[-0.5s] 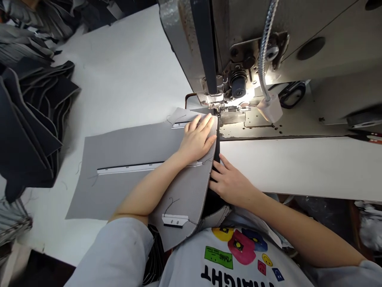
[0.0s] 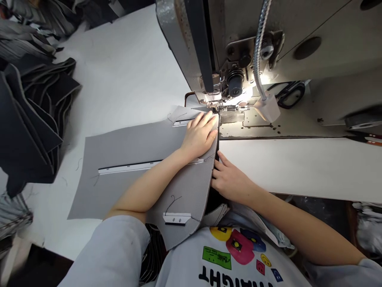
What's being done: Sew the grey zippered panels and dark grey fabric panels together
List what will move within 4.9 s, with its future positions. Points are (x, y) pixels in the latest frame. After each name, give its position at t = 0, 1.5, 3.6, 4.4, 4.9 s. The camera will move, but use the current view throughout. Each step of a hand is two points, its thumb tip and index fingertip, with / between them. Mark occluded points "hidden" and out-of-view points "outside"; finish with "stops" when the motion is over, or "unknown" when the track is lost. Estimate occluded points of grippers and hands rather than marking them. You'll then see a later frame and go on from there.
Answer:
grey zippered panel with attached dark fabric layer: (155, 171) (153, 171) hidden (150, 183) (153, 175)
long white plastic strip with black edge: hidden hidden outside (237, 189) (232, 186)
right hand: (211, 180)/(209, 182) (210, 186)/(208, 183) outside/(376, 231) (262, 221)/(247, 221) unknown

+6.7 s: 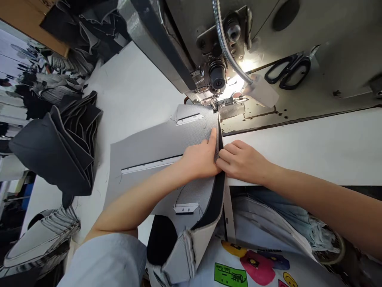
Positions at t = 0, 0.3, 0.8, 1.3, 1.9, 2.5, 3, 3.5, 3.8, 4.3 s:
grey zippered panel with attached dark fabric layer: (167, 169) (166, 168) (164, 168) (167, 160) (164, 142) (161, 140) (162, 133) (157, 133) (155, 129) (161, 127)
long white plastic strip with black edge: (227, 187) (225, 189) (222, 188) (230, 173) hidden hidden hidden hidden hidden hidden
left hand: (218, 162)/(214, 128) (216, 167)/(215, 129) (204, 147)/(214, 127) (213, 141)/(215, 116) (212, 136)/(214, 113) (210, 140)/(215, 119) (210, 133)/(215, 116) (210, 123)/(218, 116) (209, 138)/(215, 118) (202, 137)/(215, 126)
right hand: (223, 159)/(226, 163) (219, 167)/(226, 168) (217, 181)/(212, 178) (228, 167)/(219, 164) (222, 162)/(217, 162) (227, 159)/(214, 159) (226, 172)/(211, 165) (228, 180)/(216, 172) (229, 168)/(216, 161) (224, 173)/(213, 168)

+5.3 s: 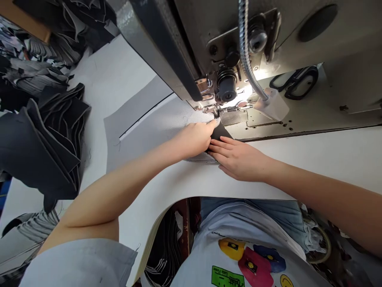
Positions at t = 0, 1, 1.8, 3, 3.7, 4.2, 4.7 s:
grey zippered panel with attached dark fabric layer: (158, 124) (156, 120) (155, 118) (151, 118) (155, 114) (147, 118) (153, 117)
left hand: (202, 136)/(213, 126) (204, 136)/(211, 120) (190, 140)/(210, 124) (213, 120)/(211, 124) (203, 114)/(210, 113) (202, 146)/(213, 127) (195, 135)/(212, 120)

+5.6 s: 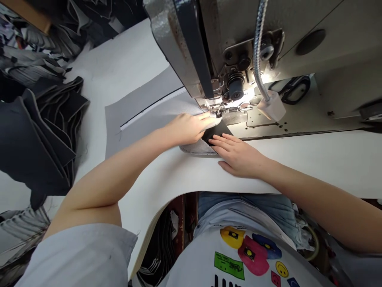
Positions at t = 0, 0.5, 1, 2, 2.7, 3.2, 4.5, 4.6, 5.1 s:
grey zippered panel with attached dark fabric layer: (160, 113) (166, 115) (162, 117) (159, 113) (158, 117) (158, 118) (162, 121) stops
left hand: (201, 130)/(215, 119) (201, 131)/(218, 122) (206, 130)/(217, 119) (208, 129)/(215, 123) (212, 113)/(211, 119) unknown
right hand: (219, 160)/(211, 148) (202, 155)/(198, 145) (204, 154)/(199, 146) (207, 159)/(202, 143) (207, 159)/(202, 144) (207, 160)/(202, 143) (199, 170)/(199, 147) (198, 169)/(200, 147) (199, 165)/(201, 142)

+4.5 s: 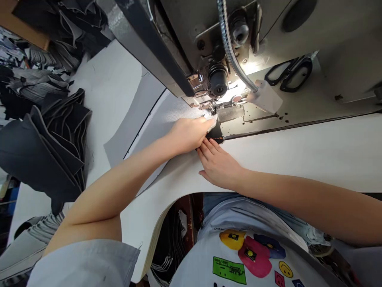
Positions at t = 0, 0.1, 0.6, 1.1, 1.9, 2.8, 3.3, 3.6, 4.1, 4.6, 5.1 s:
grey zippered panel with attached dark fabric layer: (155, 124) (155, 124) (155, 123) (153, 134) (153, 130) (154, 131) (149, 143) (150, 148) (140, 162) (127, 201) (128, 196)
left hand: (199, 132)/(207, 128) (201, 132)/(208, 129) (203, 131)/(208, 130) (208, 128)/(209, 133) (200, 125)/(205, 127) (202, 118)/(209, 120) (204, 118)/(210, 120) (197, 115)/(208, 116) (179, 125)/(186, 113) (176, 174)/(179, 169) (171, 152)/(173, 154)
right hand: (198, 171)/(196, 147) (197, 170)/(197, 147) (198, 165)/(198, 142) (195, 163)/(199, 144) (199, 151)/(196, 137) (197, 150)/(193, 135) (202, 159)/(195, 159) (204, 163)/(196, 165) (203, 164)/(195, 165) (185, 154)/(182, 145) (188, 147)/(187, 143)

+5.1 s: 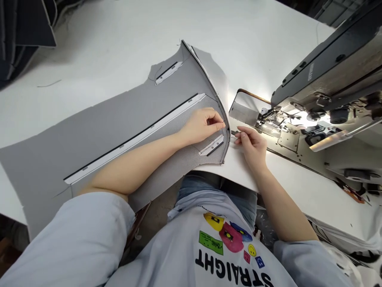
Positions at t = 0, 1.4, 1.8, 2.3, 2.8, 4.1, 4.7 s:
grey zippered panel with attached dark fabric layer: (140, 137) (151, 134) (155, 133) (154, 135) (154, 131) (131, 144) (164, 124)
left hand: (222, 126)/(220, 129) (222, 134)/(221, 136) (224, 122)/(217, 134) (219, 140)/(213, 140) (219, 131)/(216, 134) (219, 127)/(218, 128) (224, 126)/(225, 122)
right hand: (241, 133)/(235, 128) (230, 127)/(230, 131) (229, 130)/(224, 133) (214, 145)/(211, 147) (227, 133)/(223, 135) (224, 127)/(222, 133) (245, 110)/(239, 120)

